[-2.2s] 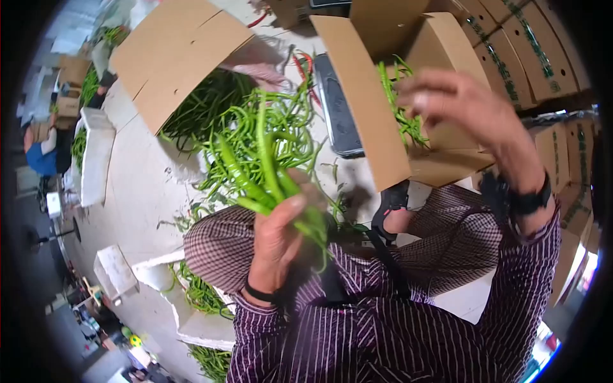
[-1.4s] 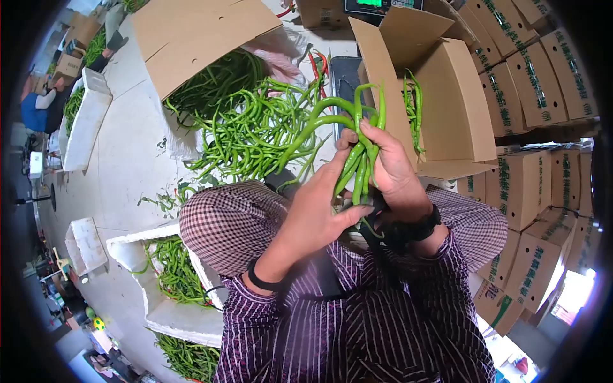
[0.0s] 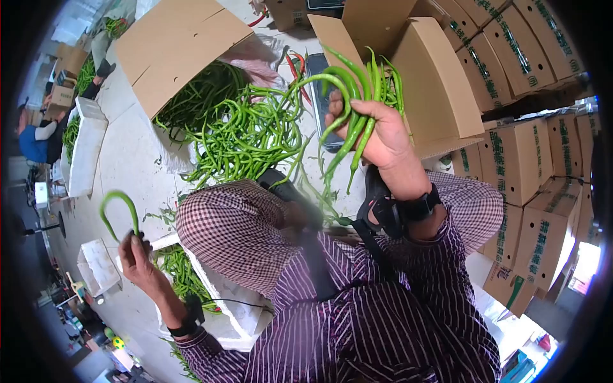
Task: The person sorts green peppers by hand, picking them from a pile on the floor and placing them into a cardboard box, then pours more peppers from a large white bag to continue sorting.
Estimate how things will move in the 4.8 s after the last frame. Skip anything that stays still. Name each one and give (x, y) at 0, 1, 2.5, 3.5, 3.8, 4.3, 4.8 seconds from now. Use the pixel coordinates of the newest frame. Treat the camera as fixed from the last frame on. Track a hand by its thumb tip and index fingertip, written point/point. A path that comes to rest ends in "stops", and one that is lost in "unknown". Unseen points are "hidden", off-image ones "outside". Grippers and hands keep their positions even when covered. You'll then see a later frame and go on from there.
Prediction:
bunch of green peppers: (352, 115) (369, 86) hidden hidden hidden hidden hidden
bunch of green peppers: hidden hidden (205, 115) (246, 106) (255, 102) (191, 113) (151, 125)
left hand: (133, 240)/(132, 232) (208, 239)/(217, 231) (223, 119)/(214, 116) (257, 113)/(255, 112) (262, 113)/(255, 107) (198, 112)/(188, 102) (128, 115)/(139, 85)
right hand: (356, 102)/(337, 85) (390, 123)/(387, 92) (299, 175)/(298, 173) (276, 107)/(282, 104) (264, 132)/(264, 122) (241, 112)/(236, 102) (263, 126)/(255, 126)

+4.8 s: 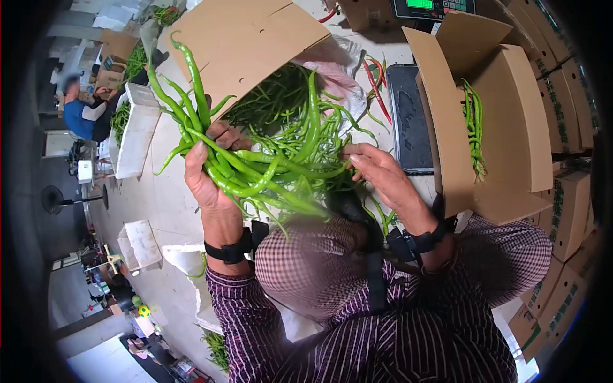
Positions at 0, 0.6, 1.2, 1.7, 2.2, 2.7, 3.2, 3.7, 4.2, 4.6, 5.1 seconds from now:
bunch of green peppers: (230, 158) (248, 230) (329, 218) (331, 204) (325, 211) (311, 198) (308, 219) (370, 207) (352, 216) (358, 211) (339, 215)
small bunch of green peppers: hidden hidden hidden hidden (429, 232) (464, 232) (486, 232) (423, 208) (420, 232) (423, 235) (519, 215)
left hand: (200, 147)/(210, 105) (204, 229)/(223, 163) (285, 205)/(298, 171) (310, 194)/(317, 175) (274, 188)/(290, 174) (255, 189)/(272, 178) (291, 198)/(292, 189) (410, 221)/(401, 209) (373, 216)/(368, 190) (370, 199)/(368, 179) (338, 192)/(345, 187)
right hand: (355, 159)/(344, 154) (328, 262)/(316, 232) (392, 248)/(378, 216) (385, 233)/(374, 209) (433, 234)/(408, 215) (469, 241)/(449, 214) (480, 252)/(469, 203) (415, 237)/(414, 207) (421, 226)/(402, 194) (421, 241)/(406, 196) (522, 241)/(517, 157)

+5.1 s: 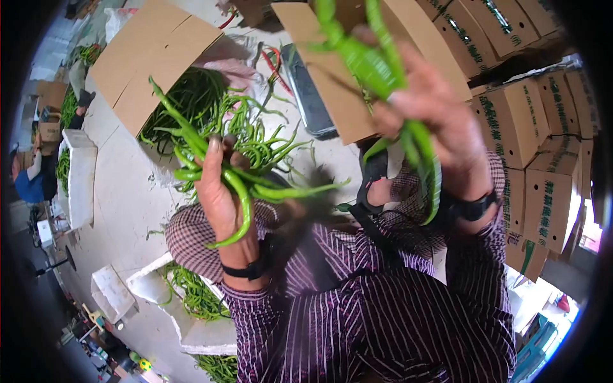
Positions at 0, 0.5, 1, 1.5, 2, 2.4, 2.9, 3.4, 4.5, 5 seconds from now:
bunch of green peppers: (220, 168) (237, 162) (256, 165) (240, 158) (270, 145) (292, 141) (301, 126) (325, 123) (393, 77) (459, 39)
small bunch of green peppers: (388, 86) (356, 71) hidden hidden hidden hidden hidden hidden hidden hidden
left hand: (211, 145)/(219, 140) (239, 150)/(241, 127) (236, 150)/(244, 120) (214, 147)/(216, 122) (305, 156)/(280, 114) (292, 167)/(270, 121) (259, 160)/(252, 127) (302, 189)/(288, 158) (207, 230)/(212, 210) (240, 278)/(238, 261)
right hand: (396, 100)/(362, 39) (376, 87)/(367, 69) (293, 182)/(287, 189) (369, 161)/(349, 156) (281, 177)/(284, 142) (282, 127)/(276, 137) (292, 129)/(275, 123) (328, 128)/(298, 109) (404, 72)/(375, 41) (458, 17)/(448, 11)

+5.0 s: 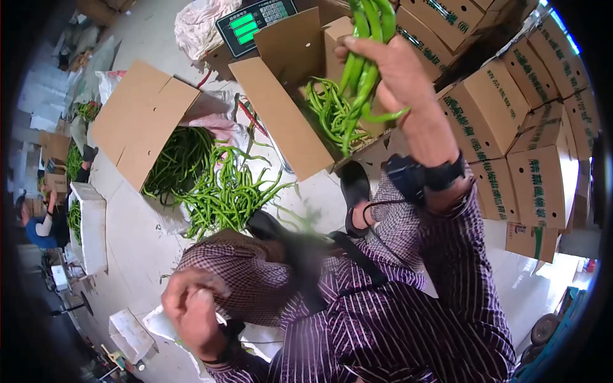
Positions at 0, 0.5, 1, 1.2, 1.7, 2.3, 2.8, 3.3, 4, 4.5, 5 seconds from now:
bunch of green peppers: (367, 57) (308, 106) hidden hidden hidden hidden hidden hidden hidden hidden hidden
bunch of green peppers: hidden hidden hidden hidden (200, 196) (204, 203) (231, 206) (217, 196) (190, 157) (206, 158) (209, 178)
left hand: (206, 289)/(206, 278) (175, 232)/(175, 227) (229, 240)/(224, 235) (212, 230)/(205, 230) (211, 202)/(195, 205) (210, 212)/(203, 206) (240, 223)/(222, 211) (225, 209)/(217, 201) (202, 182)/(186, 172) (198, 162)/(199, 156) (182, 176)/(182, 163)
right hand: (353, 39)/(349, 35) (317, 54)/(328, 48) (270, 214)/(270, 218) (267, 214)/(266, 217) (267, 217)/(268, 221) (266, 204)/(263, 207) (250, 199)/(250, 197) (252, 179)/(251, 178) (184, 176)/(184, 171) (202, 148)/(197, 144) (204, 160)/(197, 163)

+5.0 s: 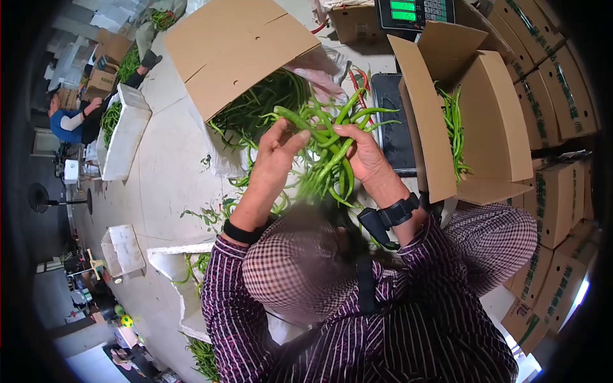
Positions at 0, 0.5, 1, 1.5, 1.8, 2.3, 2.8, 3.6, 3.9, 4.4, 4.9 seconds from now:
bunch of green peppers: (333, 148) (329, 143) (343, 147) (345, 171) (368, 171) (366, 179) (356, 182) (375, 203) (367, 199) (372, 184) (383, 179)
long green pepper: (299, 122) (272, 130) (185, 158) hidden hidden hidden hidden hidden hidden hidden hidden
left hand: (310, 135)/(310, 118) (274, 135)/(278, 127) (152, 164)/(154, 154) (251, 271)/(239, 235) (379, 215)/(355, 175) (377, 199)/(373, 183) (375, 199)/(372, 181) (402, 223)/(400, 204) (394, 214)/(391, 194) (393, 214)/(384, 192) (393, 208)/(389, 186)
right hand: (337, 126)/(322, 124) (337, 126)/(322, 121) (360, 130)/(343, 128) (361, 163)/(339, 145) (367, 196)/(352, 177) (382, 197)/(369, 172) (379, 201)/(372, 177) (434, 158)/(418, 142) (414, 166)/(392, 164) (389, 193)/(377, 176) (387, 186)/(379, 168)

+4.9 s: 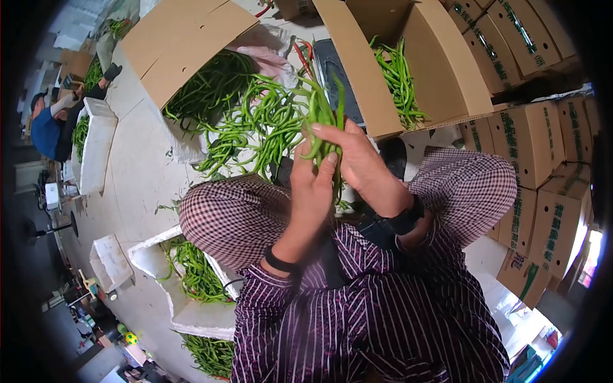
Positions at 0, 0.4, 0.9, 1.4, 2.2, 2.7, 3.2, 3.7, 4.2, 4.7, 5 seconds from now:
open cardboard box: (402, 60) (402, 60) (402, 60) (402, 60) (390, 76) (383, 84) (382, 90) (415, 84) stops
bunch of green peppers: (324, 129) (333, 137) (318, 146) (456, 42) (408, 58) hidden hidden hidden hidden hidden hidden
left hand: (331, 151)/(324, 130) (311, 143)/(314, 125) (290, 132)/(299, 117) (166, 150)/(178, 128) (240, 158)/(238, 156) (256, 159)/(251, 155) (278, 156)/(269, 150) (273, 149)/(257, 138) (276, 150)/(267, 137) (285, 151)/(276, 137) (278, 147)/(271, 134)
right hand: (319, 128)/(312, 115) (338, 127)/(317, 113) (312, 169)/(299, 134) (451, 12)/(437, 5) (463, 58)/(459, 50) (456, 54)/(455, 44) (460, 58)/(458, 49) (376, 163)/(361, 145) (321, 181)/(326, 175) (327, 185)/(329, 182) (326, 182)/(328, 176)

